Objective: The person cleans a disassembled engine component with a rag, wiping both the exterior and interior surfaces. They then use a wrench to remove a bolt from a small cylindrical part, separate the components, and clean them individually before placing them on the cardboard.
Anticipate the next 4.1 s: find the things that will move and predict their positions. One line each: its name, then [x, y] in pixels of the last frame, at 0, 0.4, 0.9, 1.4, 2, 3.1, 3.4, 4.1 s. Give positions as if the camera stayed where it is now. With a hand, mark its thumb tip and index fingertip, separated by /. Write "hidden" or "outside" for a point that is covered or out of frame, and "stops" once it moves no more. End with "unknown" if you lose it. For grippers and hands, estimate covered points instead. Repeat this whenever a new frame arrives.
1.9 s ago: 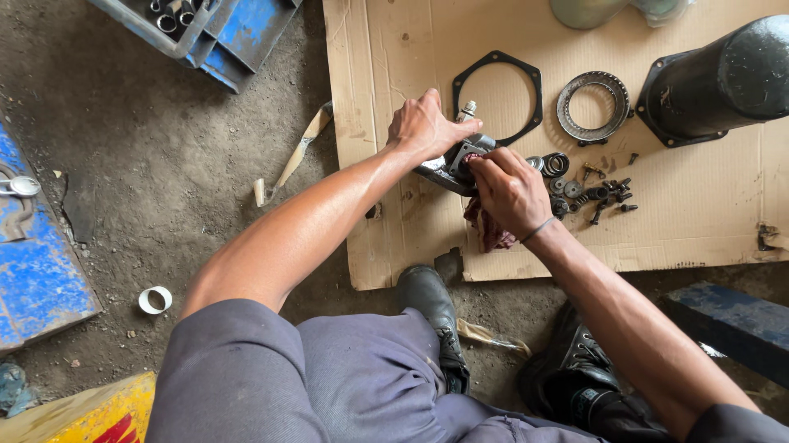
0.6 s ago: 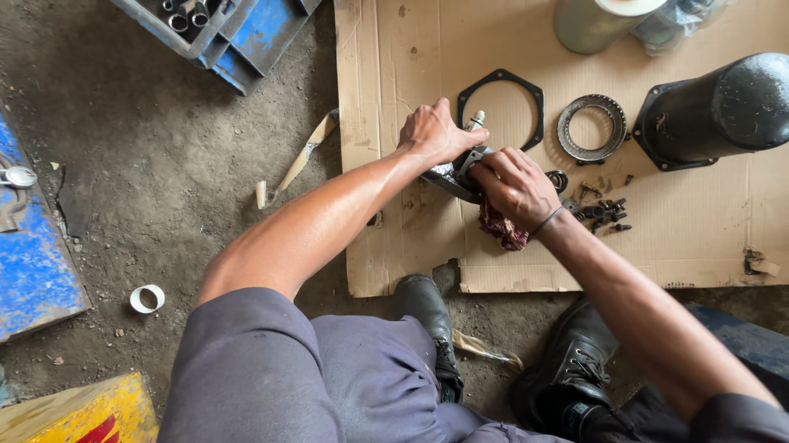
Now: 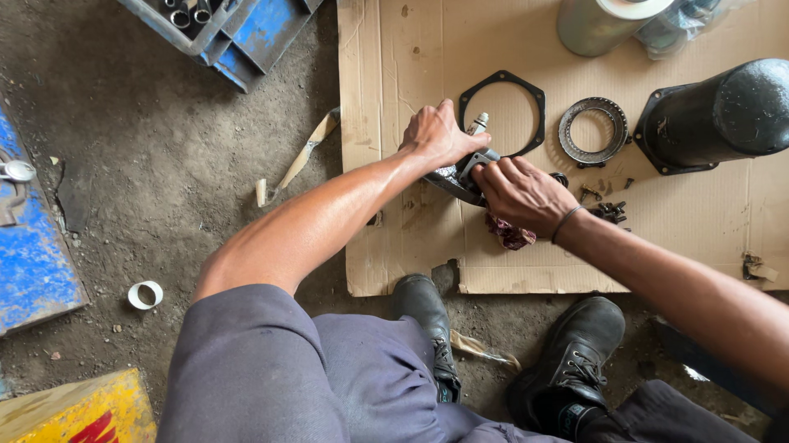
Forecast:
maroon rag: [510, 233] [487, 229] [517, 227] [536, 202] [517, 211] [546, 210] [496, 213] [496, 222]
right hand: [494, 191]/[483, 167] [484, 184]/[482, 173] [494, 178]/[501, 175] [478, 176]/[472, 180] [555, 178]/[544, 179] [485, 162]/[492, 153] [484, 158]/[489, 153] [484, 163]/[498, 171]

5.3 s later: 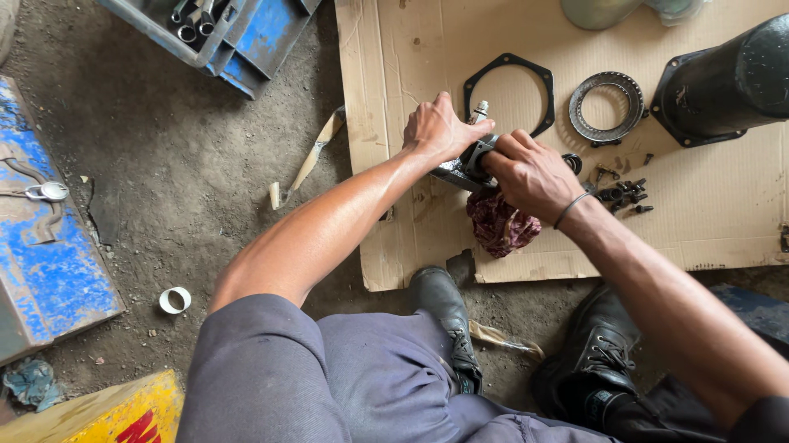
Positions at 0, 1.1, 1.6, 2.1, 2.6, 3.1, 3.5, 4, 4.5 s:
maroon rag: [499, 223] [479, 203] [509, 208] [488, 199] [549, 193] [500, 221] [519, 226] [501, 228] [504, 236]
grey metal engine housing: [469, 162] [485, 149] [482, 150] [485, 153] [481, 150] [492, 154] [501, 152] stops
left hand: [490, 124]/[446, 112] [488, 123]/[446, 117] [484, 124]/[440, 121] [484, 126]/[440, 123] [484, 124]/[441, 125] [482, 132]/[438, 130] [483, 131]/[438, 127] [479, 133]/[436, 129] [477, 134]/[434, 130]
right hand: [498, 169]/[490, 164] [483, 153]/[480, 162] [551, 157]/[553, 152] [499, 185]/[496, 164] [475, 164]/[479, 154] [509, 198]/[485, 186] [532, 204]/[522, 197] [517, 218]/[507, 204] [506, 234]/[497, 215]

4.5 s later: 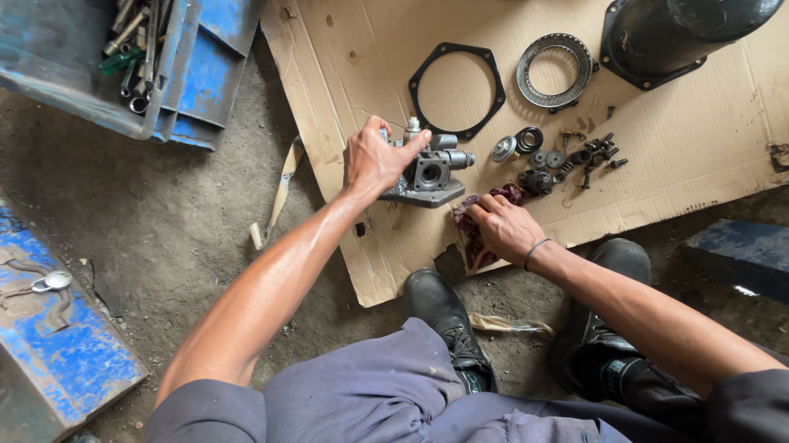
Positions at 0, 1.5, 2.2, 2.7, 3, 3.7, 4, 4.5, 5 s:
maroon rag: [481, 229] [385, 178] [366, 193] [435, 92] [548, 88] [405, 152] [389, 183] [407, 104] [424, 127]
grey metal engine housing: [424, 170] [403, 172] stops
left hand: [426, 137]/[386, 139] [356, 176]/[363, 151] [345, 127]/[370, 153] [414, 175]/[455, 100] [377, 138]/[472, 106] [408, 152]/[416, 132] [393, 121]/[407, 138] [397, 66]/[399, 64] [216, 66]/[173, 39]
right hand: [483, 226]/[470, 209] [397, 212]/[365, 185] [407, 162]/[398, 152] [453, 92]/[428, 75] [598, 44]/[559, 43] [433, 200]/[408, 158] [455, 167]/[393, 143] [439, 142]/[451, 85] [466, 133]/[477, 98]

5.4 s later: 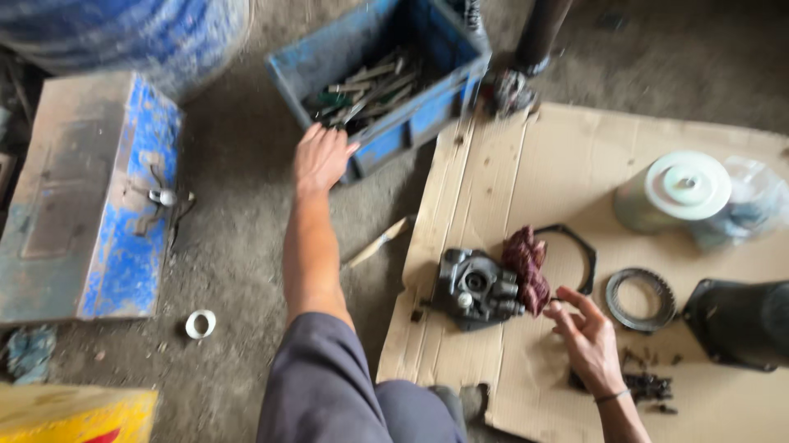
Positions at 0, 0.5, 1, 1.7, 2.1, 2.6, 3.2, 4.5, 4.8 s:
blue plastic tool crate: [376, 84] [296, 196] [287, 264] stops
left hand: [350, 143]/[332, 144] [290, 304]/[268, 306] outside [279, 288]/[259, 283] [293, 282]/[292, 269] [303, 288]/[299, 272] [313, 290]/[321, 281] [248, 274]/[247, 270] [239, 295]/[239, 292]
right hand: [553, 301]/[560, 283] [558, 294]/[559, 266] [502, 328]/[491, 303] [551, 410]/[519, 390] outside/[506, 411] outside/[499, 414] outside/[501, 410] [553, 438]/[510, 399] [550, 442]/[507, 402]

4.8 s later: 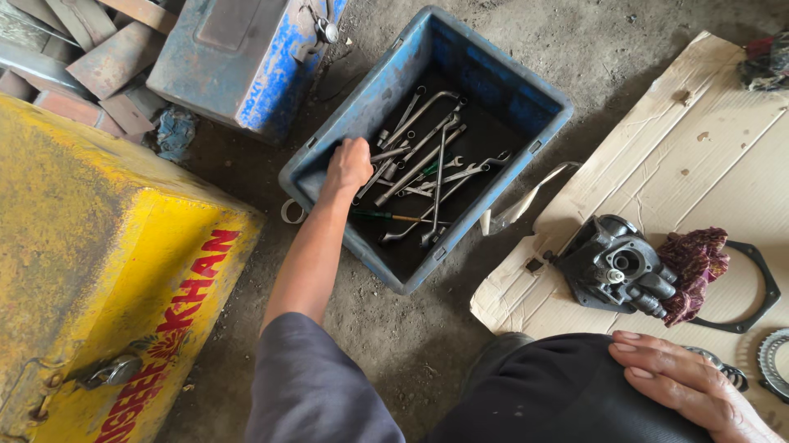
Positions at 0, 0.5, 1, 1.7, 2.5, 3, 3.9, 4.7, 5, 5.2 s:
small round silver part: [704, 358] [704, 358] [704, 358] [723, 344] [743, 328] outside outside outside outside [783, 442]
left hand: [363, 158]/[364, 156] [396, 186]/[405, 181] [412, 178]/[419, 173] outside [729, 332]/[737, 311] [759, 305]/outside [784, 304]/outside outside outside outside
right hand: [675, 431]/[636, 372] [676, 440]/[619, 370] [676, 412]/[627, 339] outside outside outside outside/[780, 415] outside/[771, 436] outside outside

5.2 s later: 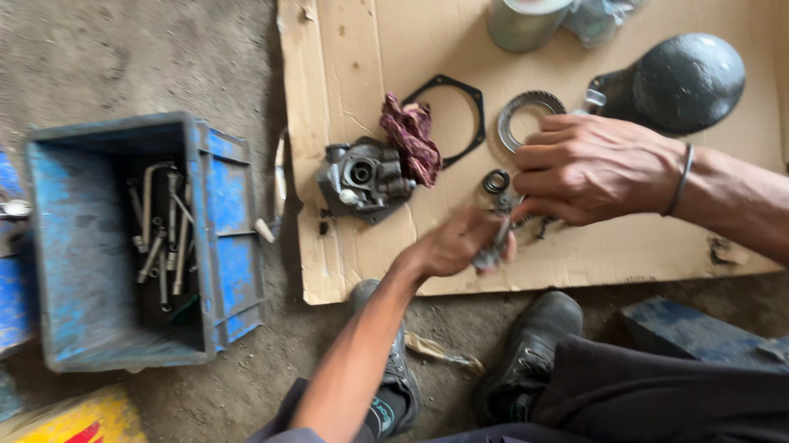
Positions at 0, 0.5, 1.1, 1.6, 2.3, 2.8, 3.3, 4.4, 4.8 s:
offset ring wrench: [542, 166] [518, 251] [529, 204] [526, 175] [496, 244] [533, 183] [507, 215] [522, 229] [511, 247]
small round silver part: [493, 250] [482, 216] [470, 187] [455, 153] [446, 182] [487, 208] [463, 194] [461, 196] [467, 199]
left hand: [500, 229]/[504, 257] [473, 181]/[466, 196] [485, 182]/[472, 208] [441, 129]/[465, 130] [442, 155]/[454, 161] [481, 182]/[482, 196] [462, 170]/[473, 182] [453, 168]/[464, 182] [463, 170]/[473, 182]
right hand: [520, 227]/[525, 205] [487, 243]/[492, 242] [516, 208]/[532, 207] [522, 186]/[519, 176] [485, 237]/[464, 209] [526, 193]/[537, 190] [510, 233]/[492, 216] [507, 204]/[500, 228] [503, 220]/[501, 240]

